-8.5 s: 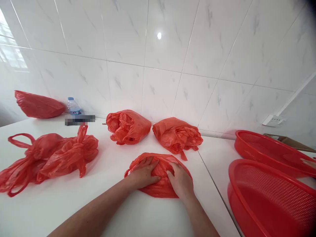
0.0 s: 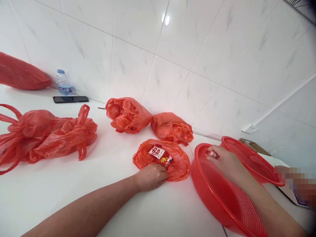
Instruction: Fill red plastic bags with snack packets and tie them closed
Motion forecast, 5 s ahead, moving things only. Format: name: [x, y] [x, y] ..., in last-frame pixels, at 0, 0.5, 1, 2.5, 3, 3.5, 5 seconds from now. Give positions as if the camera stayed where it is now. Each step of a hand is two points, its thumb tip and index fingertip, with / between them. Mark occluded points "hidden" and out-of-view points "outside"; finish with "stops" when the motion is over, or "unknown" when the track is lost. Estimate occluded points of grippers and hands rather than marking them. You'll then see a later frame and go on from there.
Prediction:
red plastic bag: [163, 161] [161, 159] [159, 156] [162, 157] [165, 160] [165, 163] [173, 148]
red plastic colander basket: [227, 191] [227, 191] [243, 199] [239, 179] stops

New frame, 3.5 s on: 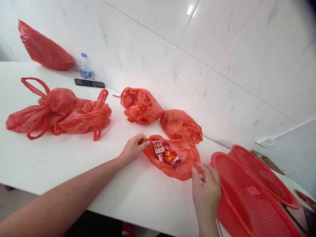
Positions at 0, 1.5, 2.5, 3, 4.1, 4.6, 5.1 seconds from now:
red plastic bag: [172, 158] [184, 144] [189, 158] [187, 155] [172, 161] [177, 158] [140, 129]
left hand: [150, 142]/[147, 145] [219, 103]/[213, 105] [192, 139]/[197, 137] [186, 128]/[184, 131] [160, 163]/[163, 167] [173, 176]/[182, 148] [125, 125]/[141, 115]
right hand: [196, 169]/[197, 164] [235, 134]/[226, 142] [205, 125]/[196, 132] [197, 132]/[186, 131] [181, 135]/[178, 132] [186, 139]/[183, 144] [182, 140]/[180, 141]

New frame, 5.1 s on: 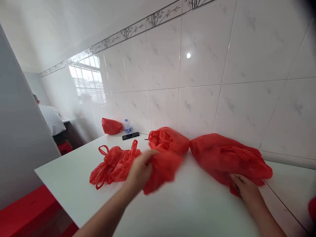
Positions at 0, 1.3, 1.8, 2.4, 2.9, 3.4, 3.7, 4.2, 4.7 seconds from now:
red plastic bag: [162, 170] [127, 151] stops
red plastic bag: hidden [216, 170] [206, 168] [239, 210] [212, 187] [213, 185] [213, 187] [223, 206] [218, 205]
left hand: [147, 168]/[159, 155] [205, 179]/[209, 162] unknown
right hand: [230, 175]/[229, 177] [216, 174]/[222, 164] [201, 201]/[194, 181] [258, 206]/[262, 204] [249, 203]/[252, 199] [249, 206]/[252, 208] [257, 208]/[257, 209] [272, 215]/[287, 205] [233, 228]/[233, 204]

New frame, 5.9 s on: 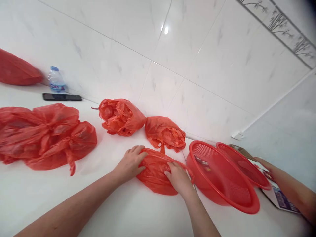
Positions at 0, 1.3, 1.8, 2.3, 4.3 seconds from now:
small red snack packets: [203, 163] hidden hidden [177, 161] [152, 167]
red and gold snack packets: [211, 181] [211, 181] hidden hidden [219, 166]
left hand: [142, 166]/[147, 158] [144, 160]/[141, 146] [142, 161]/[145, 151] [142, 162]/[144, 151] [141, 160]/[141, 146]

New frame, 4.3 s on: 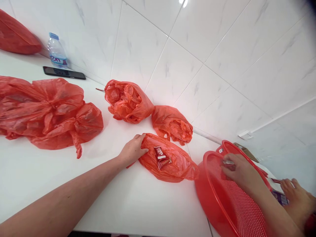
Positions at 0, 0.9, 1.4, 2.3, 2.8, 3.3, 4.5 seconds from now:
red plastic colander basket: [232, 197] [232, 197] [232, 197] [232, 197] [232, 197] [240, 198] [248, 199]
red and gold snack packets: [228, 165] [168, 167] stops
right hand: [222, 166]/[222, 162] [213, 160]/[214, 163] unknown

